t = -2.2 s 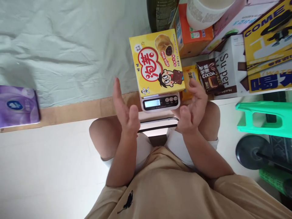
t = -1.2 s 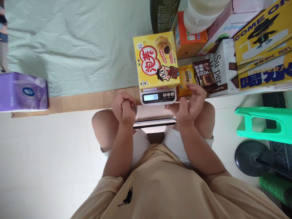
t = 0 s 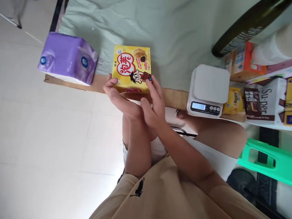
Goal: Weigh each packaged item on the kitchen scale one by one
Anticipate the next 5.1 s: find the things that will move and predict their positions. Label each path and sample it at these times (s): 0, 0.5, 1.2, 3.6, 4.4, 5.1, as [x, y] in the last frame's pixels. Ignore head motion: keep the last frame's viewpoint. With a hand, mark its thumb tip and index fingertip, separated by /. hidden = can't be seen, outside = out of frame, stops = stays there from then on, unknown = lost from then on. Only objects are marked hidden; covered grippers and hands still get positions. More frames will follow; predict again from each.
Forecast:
yellow cream puff snack box: [132, 68] [116, 66] [109, 62] stops
large yellow WATER box: [288, 102] [288, 102] [288, 102] [281, 70] [263, 67] [249, 64]
right hand: [144, 100]/[145, 81] [126, 88]/[124, 74] [201, 121]/[201, 106] outside unknown

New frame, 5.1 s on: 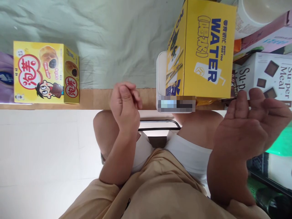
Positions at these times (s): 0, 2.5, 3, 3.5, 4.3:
large yellow WATER box: [201, 52] outside outside outside [12, 38]
left hand: [125, 83]/[136, 91] [68, 98]/[79, 110] [67, 99]/[81, 111] [66, 100]/[81, 109] [145, 99]/[155, 109]
right hand: [238, 120]/[266, 106] outside unknown

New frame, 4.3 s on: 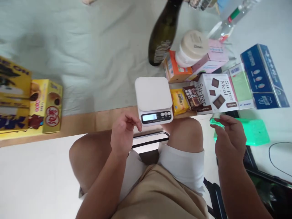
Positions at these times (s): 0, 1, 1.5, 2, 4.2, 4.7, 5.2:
blue toothpaste box: [265, 76] [277, 70] outside [180, 76] [154, 82] stops
left hand: [124, 120]/[137, 126] outside/[286, 92] outside [216, 181]/[186, 114] [113, 97]/[119, 110] unknown

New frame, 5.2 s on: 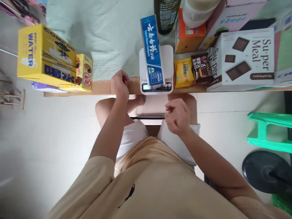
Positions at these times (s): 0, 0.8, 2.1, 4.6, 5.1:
blue toothpaste box: [152, 52] [153, 54] [94, 68] stops
green and white toothpaste box: [284, 52] hidden hidden [151, 52] [136, 54]
left hand: [120, 68]/[125, 81] [124, 77]/[135, 82] [90, 104]/[96, 104] [187, 126]/[158, 82] [159, 100]/[143, 69]
right hand: [165, 114]/[164, 109] [155, 87]/[156, 69] [88, 95]/[92, 83] unknown

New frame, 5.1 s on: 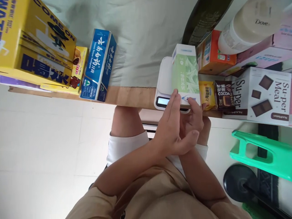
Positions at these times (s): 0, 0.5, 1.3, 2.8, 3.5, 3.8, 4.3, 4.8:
green and white toothpaste box: [186, 74] [191, 64] [190, 67] [197, 68] [184, 69] [100, 51] [77, 59] [79, 58]
left hand: [199, 134]/[187, 94] [198, 122]/[188, 82] [187, 117]/[184, 92] [174, 103]/[174, 91] [183, 111]/[185, 80] [104, 116]/[106, 72] [69, 110]/[72, 99] outside

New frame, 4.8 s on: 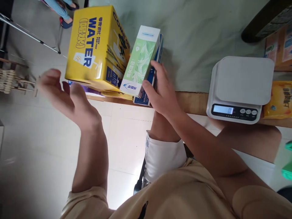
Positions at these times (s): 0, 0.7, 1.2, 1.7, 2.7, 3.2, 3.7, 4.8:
green and white toothpaste box: [141, 61] [132, 61] [134, 59] stops
pink and white toothpaste box: outside outside outside outside outside outside outside [259, 68]
left hand: [77, 89]/[65, 77] [88, 69]/[83, 57] unknown
right hand: [141, 81]/[146, 62] [137, 73]/[141, 52] [154, 74]/[152, 55] outside unknown

